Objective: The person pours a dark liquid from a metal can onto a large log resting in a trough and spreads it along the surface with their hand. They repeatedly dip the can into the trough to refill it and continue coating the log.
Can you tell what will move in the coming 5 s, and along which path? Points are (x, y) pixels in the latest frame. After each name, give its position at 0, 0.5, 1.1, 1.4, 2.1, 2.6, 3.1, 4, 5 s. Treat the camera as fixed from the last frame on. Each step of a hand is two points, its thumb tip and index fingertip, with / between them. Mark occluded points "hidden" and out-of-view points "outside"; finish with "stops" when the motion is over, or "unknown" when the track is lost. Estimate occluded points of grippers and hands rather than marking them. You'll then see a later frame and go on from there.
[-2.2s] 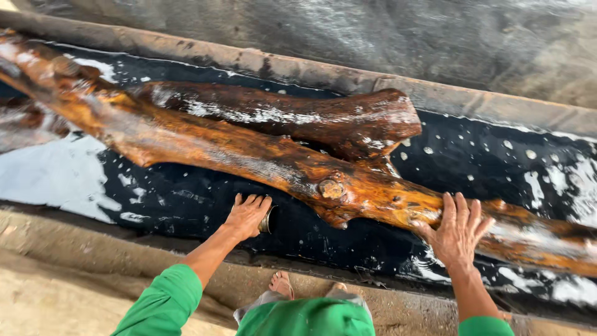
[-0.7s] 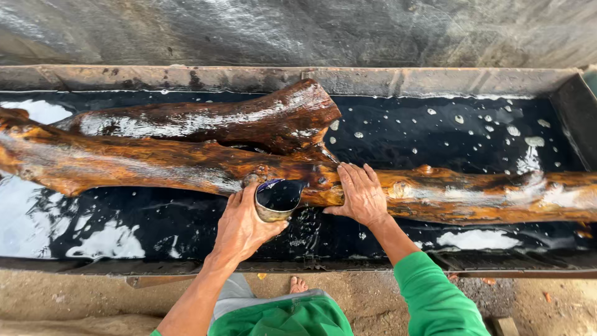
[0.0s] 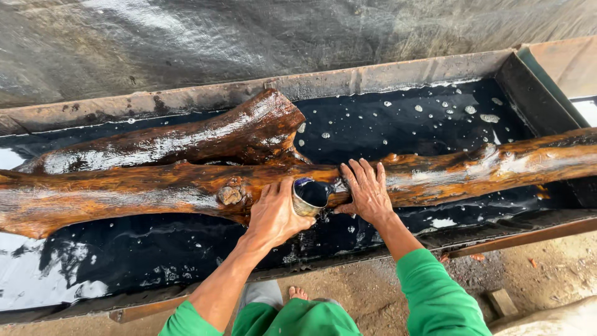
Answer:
ribbed metal can: (308, 197) (307, 195) (254, 200) (229, 204) (199, 203) (222, 192) (195, 211) (192, 199) (195, 241)
left hand: (312, 222)/(291, 176) (311, 221)/(290, 177) (264, 224)/(234, 181) (245, 225)/(207, 188) (213, 223)/(179, 182) (230, 217)/(204, 173) (201, 235)/(176, 192) (192, 224)/(174, 183) (206, 254)/(184, 226)
right hand: (337, 213)/(345, 163) (342, 206)/(341, 162) (313, 199)/(333, 156) (275, 217)/(277, 160) (232, 216)/(238, 160) (234, 215)/(240, 162) (233, 217)/(239, 163) (241, 217)/(237, 164) (248, 216)/(245, 166)

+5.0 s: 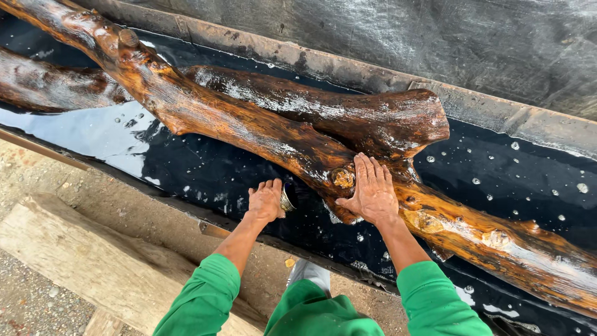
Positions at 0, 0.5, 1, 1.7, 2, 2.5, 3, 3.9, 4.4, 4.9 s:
ribbed metal can: (284, 200) (283, 194) (276, 189) (318, 98) (326, 96) (346, 98) (395, 93) (360, 101) (329, 93) (379, 111)
left hand: (287, 216)/(281, 182) (290, 213)/(286, 168) (280, 208)/(269, 169) (325, 120)/(316, 68) (337, 117)/(331, 70) (358, 119)/(350, 74) (401, 116)/(404, 59) (363, 125)/(364, 81) (331, 112)/(334, 73) (371, 129)/(388, 91)

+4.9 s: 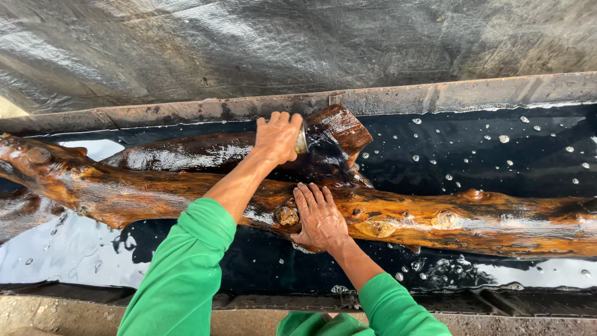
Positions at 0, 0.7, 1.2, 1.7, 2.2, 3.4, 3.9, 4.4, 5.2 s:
ribbed metal can: (298, 138) (280, 157) (211, 250) (219, 252) (237, 247) (257, 244) (249, 240) (236, 247) (231, 218)
left hand: (298, 157)/(298, 118) (282, 184)/(265, 135) (232, 259)/(191, 242) (236, 265)/(201, 243) (243, 266)/(224, 229) (257, 268)/(252, 217) (254, 258)/(251, 215) (238, 269)/(227, 227) (240, 240)/(210, 205)
right hand: (291, 237)/(299, 187) (292, 236)/(297, 187) (291, 235)/(297, 186) (292, 238)/(299, 188) (295, 226)/(310, 189) (320, 192)/(332, 193) (325, 191)/(334, 188) (321, 187)/(335, 183) (258, 220)/(262, 166)

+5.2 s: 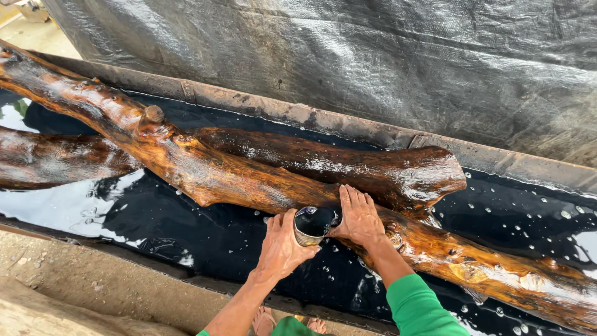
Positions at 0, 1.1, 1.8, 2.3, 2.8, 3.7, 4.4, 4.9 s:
ribbed metal can: (311, 226) (312, 229) (316, 230) (322, 228) stops
left hand: (315, 250)/(293, 208) (319, 253)/(297, 210) (321, 253)/(303, 209) (326, 253)/(310, 209) (328, 253)/(311, 208) (328, 251)/(309, 207) (330, 253)/(312, 208) (332, 252)/(316, 210)
right hand: (325, 234)/(343, 183) (324, 231)/(342, 187) (331, 228)/(347, 190) (340, 228)/(350, 189) (345, 225)/(350, 188) (344, 216)/(347, 184) (346, 218)/(346, 184) (344, 213)/(345, 183)

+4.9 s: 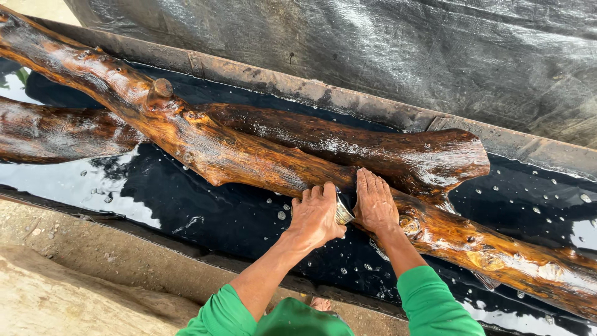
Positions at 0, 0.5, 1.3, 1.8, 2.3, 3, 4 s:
ribbed metal can: (340, 209) (326, 203) (300, 190) (302, 190) (303, 191) stops
left hand: (345, 235)/(329, 192) (335, 227)/(315, 187) (306, 213)/(287, 173) (307, 210)/(291, 174) (308, 211)/(292, 174) (307, 209)/(296, 171) (304, 209)/(294, 171)
right hand: (357, 195)/(360, 164) (336, 207)/(357, 159) (308, 196)/(320, 149) (309, 201)/(322, 152) (307, 200)/(321, 151) (309, 207)/(317, 153) (310, 203)/(317, 154)

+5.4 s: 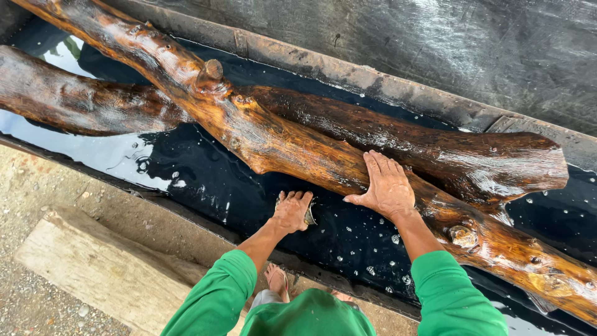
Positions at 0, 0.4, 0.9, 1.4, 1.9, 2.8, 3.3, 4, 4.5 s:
ribbed metal can: (306, 214) (308, 207) (289, 169) (303, 168) (287, 163) (281, 160) (293, 164) (286, 165) (279, 164)
left hand: (314, 229)/(319, 184) (318, 229)/(309, 183) (294, 193)/(274, 149) (301, 193)/(288, 146) (288, 189)/(273, 144) (287, 183)/(267, 147) (299, 189)/(282, 147) (289, 187)/(277, 148) (284, 185)/(275, 147)
right hand: (345, 201)/(367, 153) (346, 199)/(368, 151) (305, 179)/(324, 129) (320, 166)/(331, 128) (311, 181)/(333, 132) (306, 181)/(325, 133) (323, 178)/(335, 139) (319, 179)/(331, 138) (314, 177)/(327, 138)

